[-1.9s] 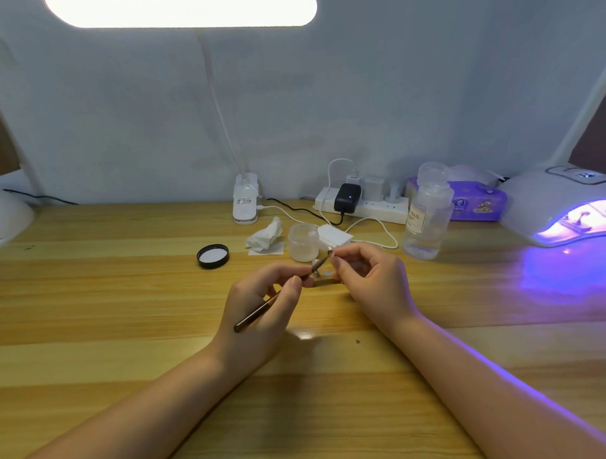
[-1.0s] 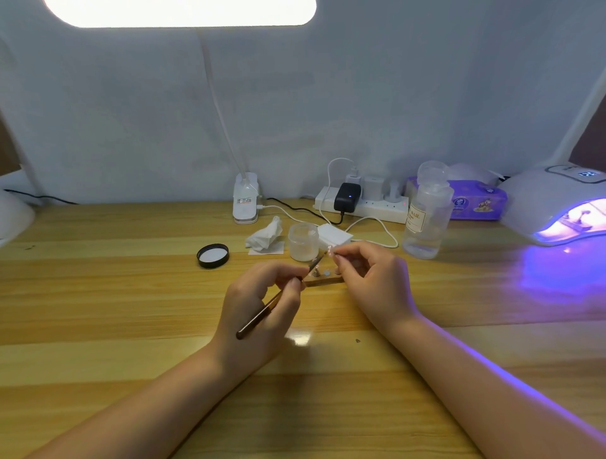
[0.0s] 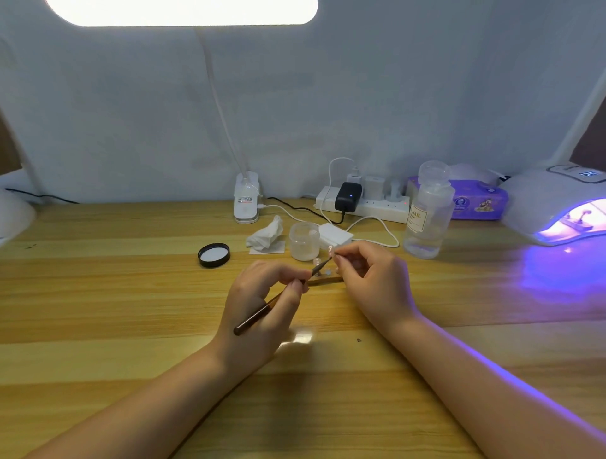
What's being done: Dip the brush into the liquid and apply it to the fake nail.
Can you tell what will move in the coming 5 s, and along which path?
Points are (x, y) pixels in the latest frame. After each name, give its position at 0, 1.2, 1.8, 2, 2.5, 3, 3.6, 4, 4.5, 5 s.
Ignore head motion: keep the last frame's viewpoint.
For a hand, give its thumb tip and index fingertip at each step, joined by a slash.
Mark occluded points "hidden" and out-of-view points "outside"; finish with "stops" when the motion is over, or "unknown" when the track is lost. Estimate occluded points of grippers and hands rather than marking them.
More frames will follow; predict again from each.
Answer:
brown-handled nail brush: (282, 295) (277, 282) (281, 288) (280, 289) (288, 295) (286, 295) (289, 292) (273, 288) stops
fake nail on small metal stand: (332, 252) (335, 251) (333, 253) (333, 252) (332, 251) (334, 251) (334, 252) (337, 252) (329, 264) (329, 268)
left hand: (298, 279)/(312, 272) (292, 267)/(305, 262) (294, 273)/(309, 266) (293, 273)/(309, 265) (303, 279)/(314, 266) (302, 280)/(313, 268) (305, 279)/(315, 269) (288, 271)/(300, 265) stops
right hand: (339, 258)/(334, 250) (334, 259)/(331, 254) (335, 261)/(330, 255) (336, 260)/(331, 254) (336, 258)/(331, 252) (337, 258)/(334, 253) (335, 259)/(333, 254) (336, 261)/(336, 257) (327, 262)/(328, 270) (333, 262)/(336, 270)

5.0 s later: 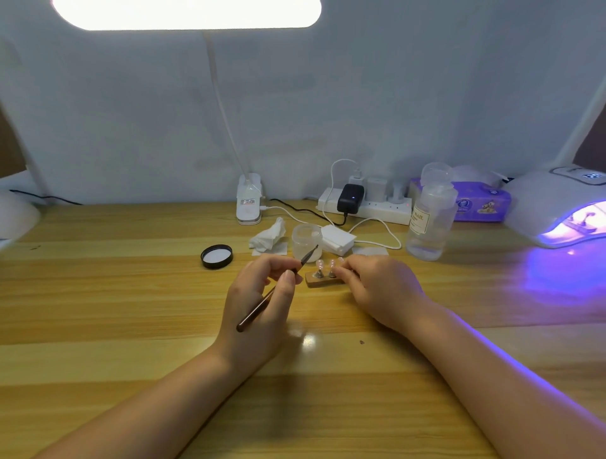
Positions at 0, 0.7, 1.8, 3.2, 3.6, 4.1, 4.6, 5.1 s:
brown-handled nail brush: (277, 288) (279, 288) (280, 288) (297, 209) (289, 197) (282, 194) (280, 202) (270, 236)
left hand: (291, 272)/(303, 263) (292, 272)/(304, 265) (295, 273)/(307, 265) (304, 217)/(301, 229) (293, 192)/(291, 209) (286, 193)/(292, 203) (290, 205)/(296, 211) (290, 228)/(294, 230)
right hand: (336, 264)/(339, 272) (343, 265)/(344, 267) (336, 276)/(333, 275) (337, 265)/(339, 267) (338, 265)/(340, 268) (338, 266)/(340, 267) (339, 266)/(339, 267) (342, 261)/(341, 261)

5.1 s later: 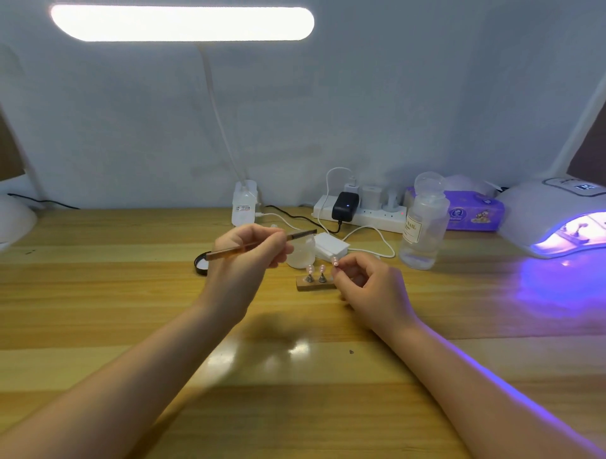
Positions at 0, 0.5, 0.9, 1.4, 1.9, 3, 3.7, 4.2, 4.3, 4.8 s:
brown-handled nail brush: (261, 244) (265, 287) (261, 293) (281, 301) (284, 301) (281, 297) (273, 302) stops
left hand: (282, 237)/(285, 239) (292, 274)/(295, 272) (292, 283)/(292, 277) (302, 283)/(310, 273) (304, 288)/(312, 275) (305, 284)/(310, 272) (297, 284)/(307, 281) (298, 285)/(306, 280) (293, 282)/(304, 276) (297, 285)/(309, 281)
right hand: (333, 270)/(332, 270) (333, 267)/(332, 265) (332, 270)/(330, 266) (332, 268)/(329, 259) (334, 267)/(329, 259) (336, 268)/(330, 261) (337, 266)/(331, 260) stops

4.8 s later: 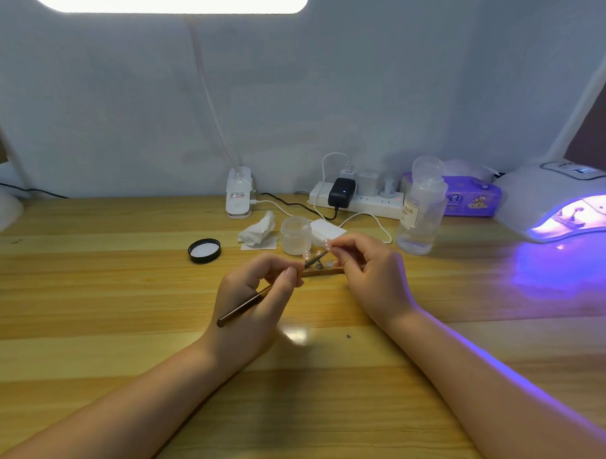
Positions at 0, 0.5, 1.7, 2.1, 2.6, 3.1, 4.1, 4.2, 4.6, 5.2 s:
brown-handled nail brush: (273, 287) (280, 292) (270, 284) (268, 287) (265, 276) (265, 287) (265, 287) (268, 280) (271, 291) (274, 290)
left hand: (294, 270)/(306, 266) (301, 274)/(312, 268) (288, 265)/(301, 259) (288, 266)/(301, 265) (283, 260)/(294, 253) (287, 267)/(300, 265) (286, 264)/(299, 263) (288, 261)/(299, 255) (294, 271)/(306, 268) (295, 272)/(307, 267)

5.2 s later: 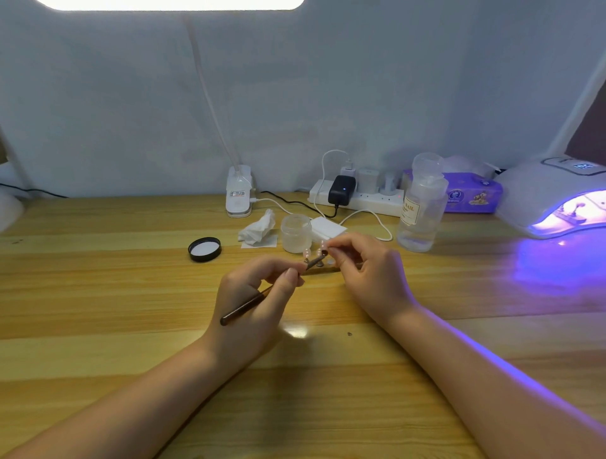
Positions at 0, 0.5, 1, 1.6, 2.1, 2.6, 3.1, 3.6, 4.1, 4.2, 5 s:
brown-handled nail brush: (274, 288) (277, 287) (273, 282) (268, 276) (270, 282) (274, 282) (276, 284) (278, 289) (276, 286) (273, 289) (268, 283)
left hand: (295, 269)/(307, 264) (301, 268)/(309, 261) (292, 263)/(302, 257) (287, 256)/(299, 251) (290, 264)/(305, 259) (295, 266)/(305, 255) (298, 266)/(304, 254) (300, 272)/(310, 266) (299, 267)/(307, 258) (296, 270)/(307, 264) (290, 263)/(303, 262)

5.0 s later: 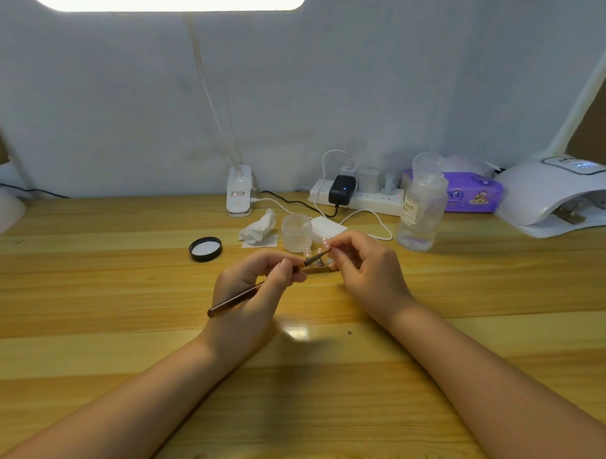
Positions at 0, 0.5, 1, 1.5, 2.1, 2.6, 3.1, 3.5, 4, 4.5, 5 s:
brown-handled nail brush: (269, 282) (268, 274) (268, 279) (268, 277) (272, 276) (271, 283) (279, 287) (269, 284) (270, 284) (261, 270) (267, 280)
left hand: (291, 262)/(303, 261) (287, 258)/(299, 248) (287, 257)/(300, 256) (289, 259)/(300, 254) (292, 262)/(303, 248) (292, 262)/(304, 257) (300, 267)/(309, 261) (289, 261)/(304, 258) (291, 263)/(306, 263) (278, 253)/(292, 246) (283, 258)/(303, 258)

